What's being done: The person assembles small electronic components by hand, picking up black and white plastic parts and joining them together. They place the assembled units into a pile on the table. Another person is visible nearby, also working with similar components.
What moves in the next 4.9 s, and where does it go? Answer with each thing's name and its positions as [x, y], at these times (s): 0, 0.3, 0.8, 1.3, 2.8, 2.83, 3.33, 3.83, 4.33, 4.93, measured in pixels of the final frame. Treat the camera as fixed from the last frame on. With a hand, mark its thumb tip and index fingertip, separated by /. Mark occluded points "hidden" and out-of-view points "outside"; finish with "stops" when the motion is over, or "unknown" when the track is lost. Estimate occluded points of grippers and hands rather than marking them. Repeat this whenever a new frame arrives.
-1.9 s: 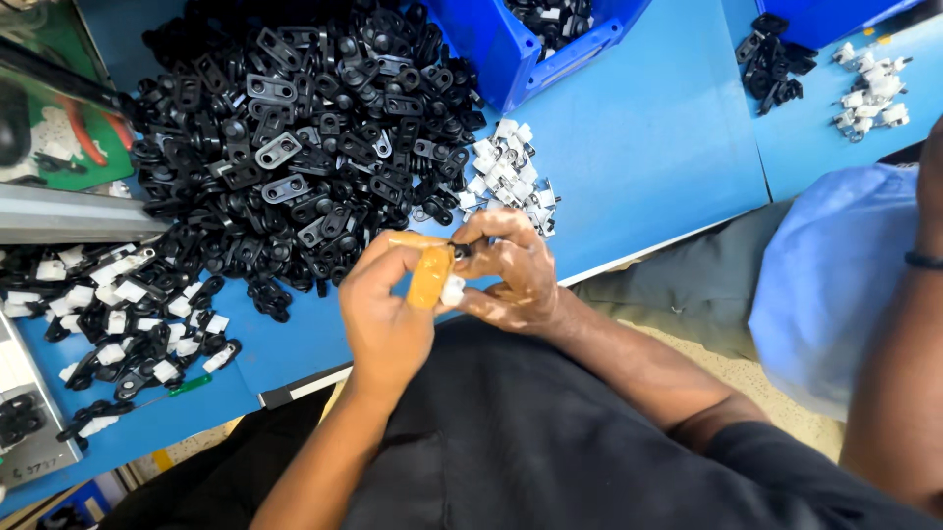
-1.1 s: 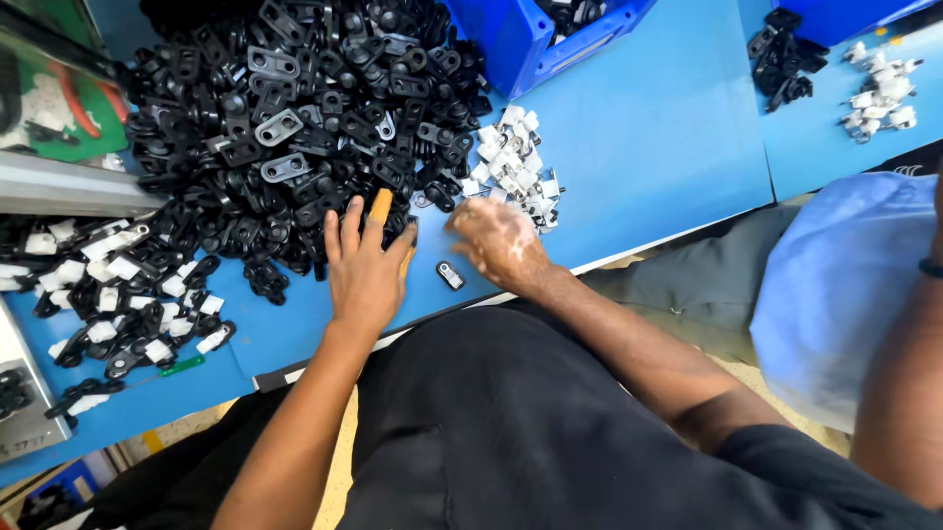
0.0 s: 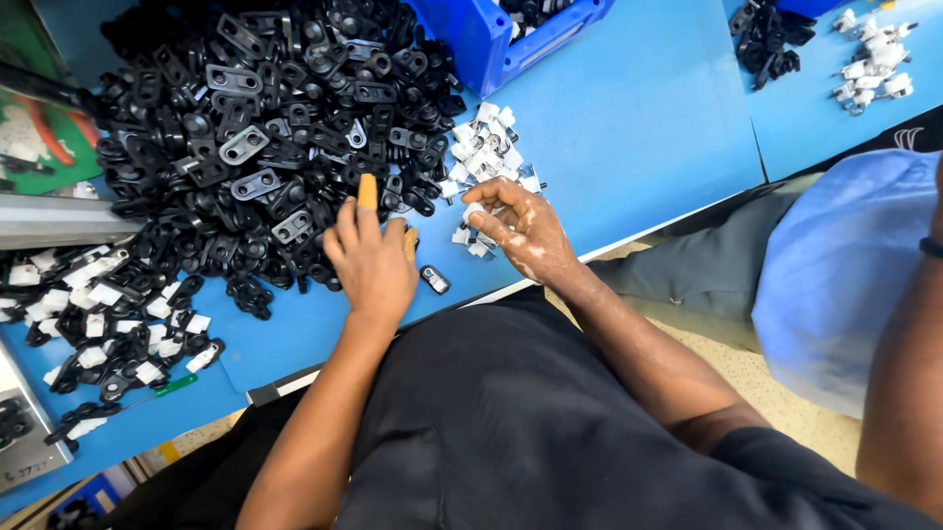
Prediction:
black plate with white switch assembly: [435, 278] [435, 278] [435, 278] [435, 278] [435, 278] [435, 278] [435, 278] [435, 278] [435, 278] [574, 77]
black plastic plate: [411, 249] [413, 256] [419, 268] [417, 242] [446, 231] [443, 235] [420, 211] [439, 247] [456, 268] [577, 83]
small white switch: [474, 215] [456, 227] [435, 258] [434, 245] [476, 238] [474, 239] [449, 237] [438, 271] [447, 272] [571, 71]
black plastic plate: hidden hidden hidden hidden hidden hidden hidden hidden [404, 244] [423, 242]
left hand: [408, 238]/[399, 223] [402, 243]/[398, 219] [407, 250]/[426, 259] [422, 266]/[402, 220] [427, 249]/[416, 211] [424, 248]/[415, 212] [421, 241]/[397, 212] [414, 233]/[406, 217] [393, 239]/[376, 216] [424, 256]/[414, 232]
right hand: [470, 220]/[469, 206] [462, 236]/[456, 215] [445, 264]/[430, 255] [438, 269]/[432, 229] [459, 242]/[466, 223] [458, 246]/[464, 226] [443, 260]/[443, 221] [427, 287]/[451, 244] [438, 283]/[425, 258] [542, 125]/[551, 60]

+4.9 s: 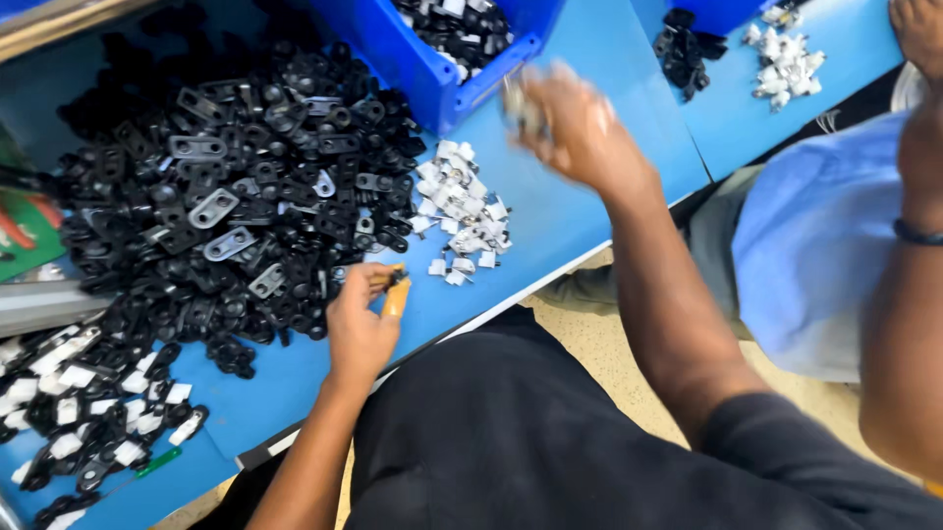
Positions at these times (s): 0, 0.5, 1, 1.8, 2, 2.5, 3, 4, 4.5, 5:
black plastic plate: [396, 275] [381, 286] [395, 279] [393, 264] [392, 252] [414, 265] [411, 281] [420, 269] [423, 268] [442, 282]
small white switch: hidden hidden [401, 255] [405, 261] [412, 261] [426, 271] [445, 269] [423, 305] [425, 296] [444, 307]
left hand: [399, 288]/[386, 266] [364, 282]/[371, 263] [372, 280]/[388, 272] [393, 287]/[380, 257] [385, 280]/[373, 248] [405, 289]/[388, 263] [388, 283]/[376, 263] [393, 273]/[381, 256] [399, 283]/[382, 249] [411, 315]/[415, 279]
right hand: [496, 153]/[497, 95] [436, 280]/[417, 257] [410, 274]/[398, 245] [414, 274]/[405, 245] [411, 282]/[409, 247] [423, 293]/[428, 252] [417, 289]/[421, 264] [406, 335]/[426, 279] [418, 338]/[439, 271] [436, 345]/[459, 288]

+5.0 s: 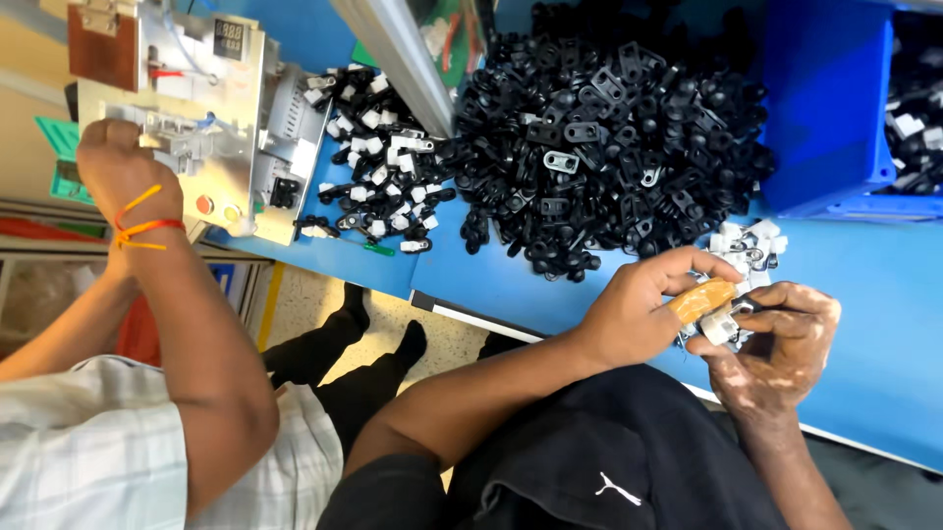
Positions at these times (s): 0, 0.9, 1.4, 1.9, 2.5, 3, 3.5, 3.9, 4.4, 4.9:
black plastic plate: [735, 306] [718, 293] [710, 287] [708, 286] [708, 285] [709, 282] [706, 275] [705, 284] [709, 294] [707, 296]
small white switch: [719, 327] [705, 316] [698, 310] [696, 309] [697, 308] [702, 305] [701, 297] [699, 305] [702, 312] [699, 314]
left hand: [680, 308]/[719, 285] [673, 301]/[711, 274] [671, 294]/[701, 268] [671, 295]/[701, 268] [674, 296]/[700, 271] [686, 279]/[699, 266] [664, 289]/[694, 265] [681, 286]/[700, 266] [680, 296]/[708, 274] [693, 293]/[707, 278]
right hand: [684, 349]/[742, 324] [673, 338]/[722, 306] [671, 334]/[716, 300] [669, 333]/[715, 297] [668, 330]/[712, 300] [675, 314]/[714, 291] [683, 307]/[723, 279] [676, 313]/[719, 288] [679, 328]/[717, 299] [675, 329]/[715, 302]

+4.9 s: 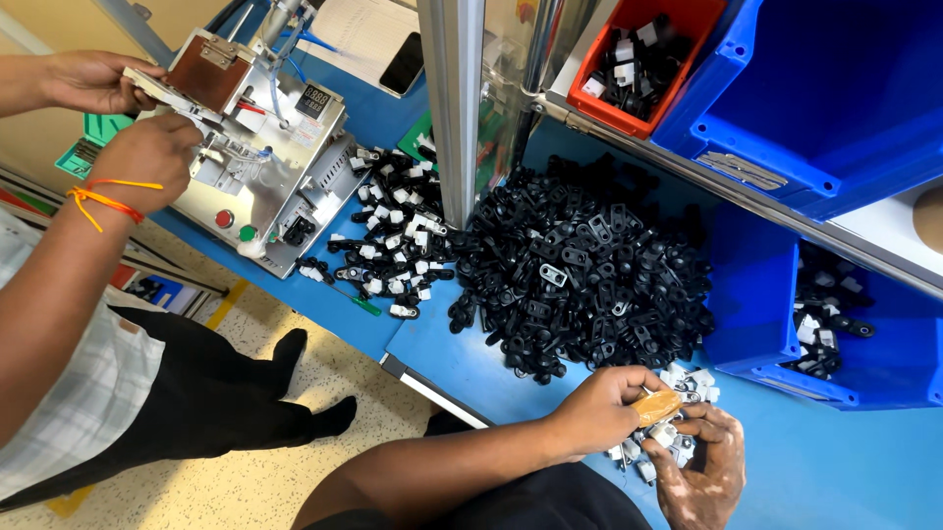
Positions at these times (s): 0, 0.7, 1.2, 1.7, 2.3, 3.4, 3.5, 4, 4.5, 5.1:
black plastic plate: [672, 418] [670, 417] [671, 427] [674, 421] [677, 421] [673, 392] [678, 402] stops
small white switch: [663, 433] [660, 433] [661, 440] [660, 435] [660, 428] [659, 410] stops
left hand: [661, 413]/[674, 402] [647, 414]/[671, 401] [642, 418]/[670, 402] [648, 402]/[665, 388] [652, 401]/[673, 384] [642, 387]/[670, 368] [646, 393]/[671, 375] [650, 397]/[679, 380] stops
right hand: [641, 442]/[678, 425] [637, 439]/[674, 426] [638, 443]/[677, 430] [639, 451]/[683, 442] [641, 442]/[683, 430] [643, 422]/[680, 409] [643, 414]/[678, 406] [640, 429]/[685, 416] stops

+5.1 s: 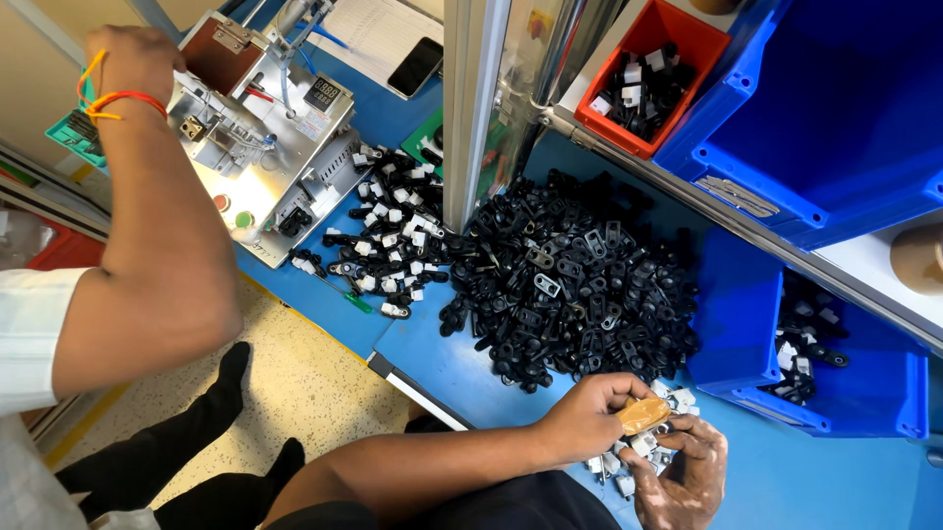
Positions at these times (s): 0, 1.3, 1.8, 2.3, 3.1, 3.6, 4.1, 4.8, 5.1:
black plastic plate: [657, 428] [655, 430] [653, 432] [660, 446] [677, 424] [640, 433] [613, 439] hidden hidden
small white switch: [642, 443] [640, 444] [638, 445] [647, 454] [682, 441] [641, 437] [613, 434] hidden hidden
left hand: [628, 425]/[659, 411] [626, 427]/[657, 412] [624, 427]/[657, 413] [641, 431]/[662, 417] [637, 369]/[651, 376] [610, 388]/[618, 369] [602, 407]/[623, 383] [611, 410]/[628, 396] [605, 411]/[624, 401]
right hand: [619, 452]/[661, 441] [618, 454]/[656, 442] [614, 454]/[656, 442] [622, 453]/[664, 443] [671, 470]/[698, 437] [658, 439]/[676, 415] [642, 440]/[651, 419] [642, 432]/[654, 415] [636, 429]/[649, 413]

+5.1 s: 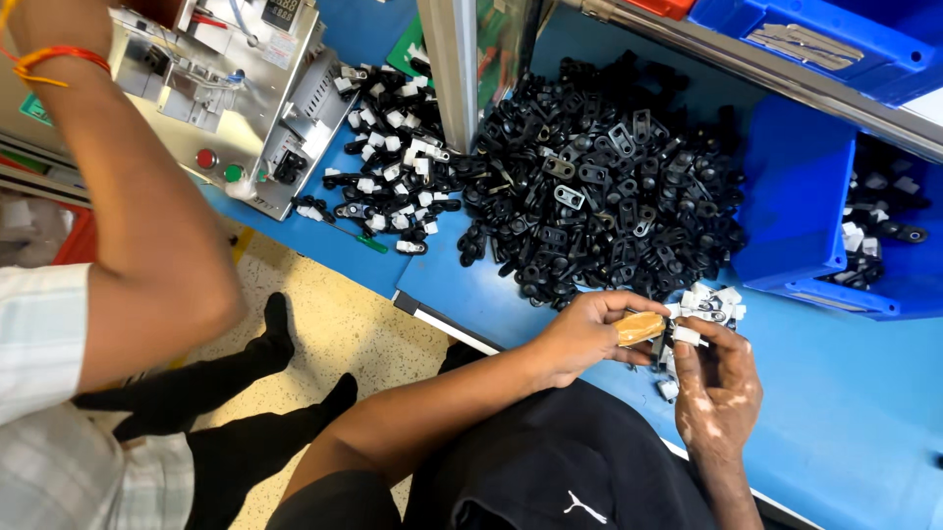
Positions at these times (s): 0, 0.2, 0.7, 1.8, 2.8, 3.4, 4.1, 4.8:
black plastic plate: [665, 333] [663, 334] [670, 340] [700, 333] [742, 349] [715, 362] [700, 374] hidden
small white switch: [685, 336] [683, 332] [688, 333] [710, 345] [777, 373] [678, 379] [672, 381] outside
left hand: [643, 329]/[664, 316] [642, 321]/[661, 321] [661, 329]/[678, 315] [688, 331]/[686, 337] [700, 361]/[717, 344] [694, 353]/[692, 353] [680, 363]/[684, 353] [652, 306]/[655, 285]
right hand: [678, 344]/[693, 326] [679, 342]/[696, 325] [690, 340]/[703, 320] [685, 350]/[738, 342] [731, 359]/[744, 354] [661, 377]/[707, 373] [655, 375]/[715, 363] [853, 294]/outside

